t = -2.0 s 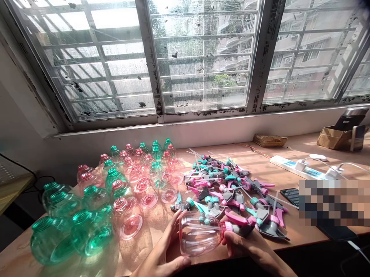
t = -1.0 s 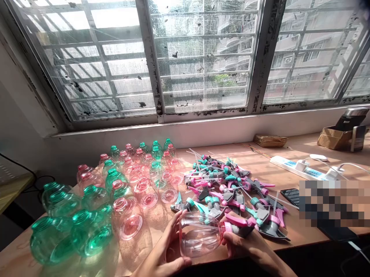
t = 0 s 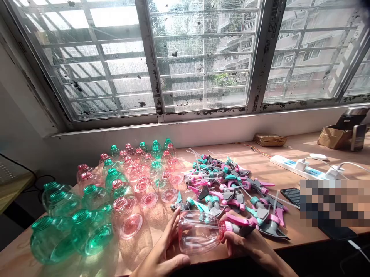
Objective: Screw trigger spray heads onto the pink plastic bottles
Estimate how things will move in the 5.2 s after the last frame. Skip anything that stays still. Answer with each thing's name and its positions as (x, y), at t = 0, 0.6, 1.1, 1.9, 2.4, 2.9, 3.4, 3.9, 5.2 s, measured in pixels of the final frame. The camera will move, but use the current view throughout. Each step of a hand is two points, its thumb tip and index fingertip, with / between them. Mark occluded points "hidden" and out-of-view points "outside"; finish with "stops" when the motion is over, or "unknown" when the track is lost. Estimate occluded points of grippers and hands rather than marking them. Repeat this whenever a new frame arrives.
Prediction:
right hand: (224, 232)/(225, 241) (225, 230)/(220, 233) (222, 230)/(218, 226) (226, 232)/(224, 243) (225, 233)/(224, 246) (223, 235)/(225, 241) stops

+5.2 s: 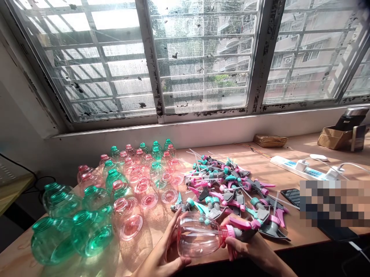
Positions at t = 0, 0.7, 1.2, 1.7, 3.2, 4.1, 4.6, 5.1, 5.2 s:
right hand: (223, 238)/(224, 243) (222, 239)/(225, 242) (222, 238)/(225, 241) (223, 238)/(225, 240) (224, 236)/(225, 243) (224, 235)/(224, 240) (224, 235)/(224, 239) (223, 237)/(222, 237) (222, 237)/(220, 234)

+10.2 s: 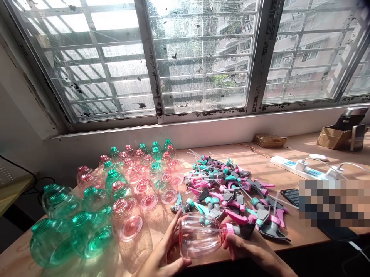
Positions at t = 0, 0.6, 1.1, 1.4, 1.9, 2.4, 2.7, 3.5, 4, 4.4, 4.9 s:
right hand: (227, 234)/(225, 245) (227, 235)/(225, 248) (227, 235)/(225, 245) (228, 234)/(225, 248) (227, 235)/(225, 246) (225, 234)/(217, 226) (225, 233)/(216, 222) (226, 236)/(223, 243) (227, 233)/(224, 246) (228, 233)/(224, 238) (228, 233)/(224, 242)

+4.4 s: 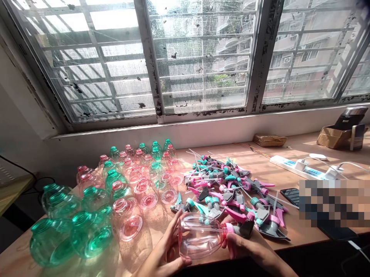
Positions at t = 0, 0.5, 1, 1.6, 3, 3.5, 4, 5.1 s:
left hand: (187, 260)/(181, 211) (188, 264)/(183, 213) (188, 271)/(184, 215) (184, 259)/(182, 211) (186, 264)/(183, 214) (186, 268)/(182, 213) (186, 260)/(182, 213) (186, 267)/(183, 214)
right hand: (227, 233)/(224, 237) (227, 232)/(224, 241) (227, 233)/(225, 242) (227, 233)/(224, 241) (226, 235)/(225, 241) (228, 235)/(226, 246) (229, 234)/(227, 248) (228, 234)/(229, 246)

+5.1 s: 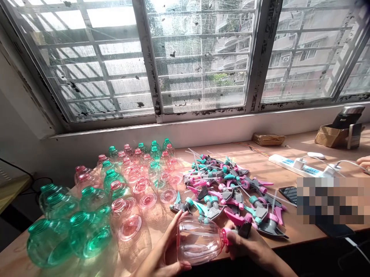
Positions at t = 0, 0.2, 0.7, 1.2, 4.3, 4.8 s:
pink plastic bottle: (199, 241) (198, 242) (196, 246) (196, 241) (196, 142) (196, 142)
pink and gray trigger spray head: (241, 226) (241, 228) (239, 234) (240, 241) (194, 131) (194, 131)
left hand: (186, 266)/(182, 214) (187, 272)/(181, 212) outside/(184, 216) (183, 272)/(181, 213) (166, 200)/(167, 184) (180, 185)/(178, 175)
right hand: (227, 233)/(228, 245) (225, 236)/(226, 247) (221, 247)/(222, 246) (221, 248)/(218, 237) unknown

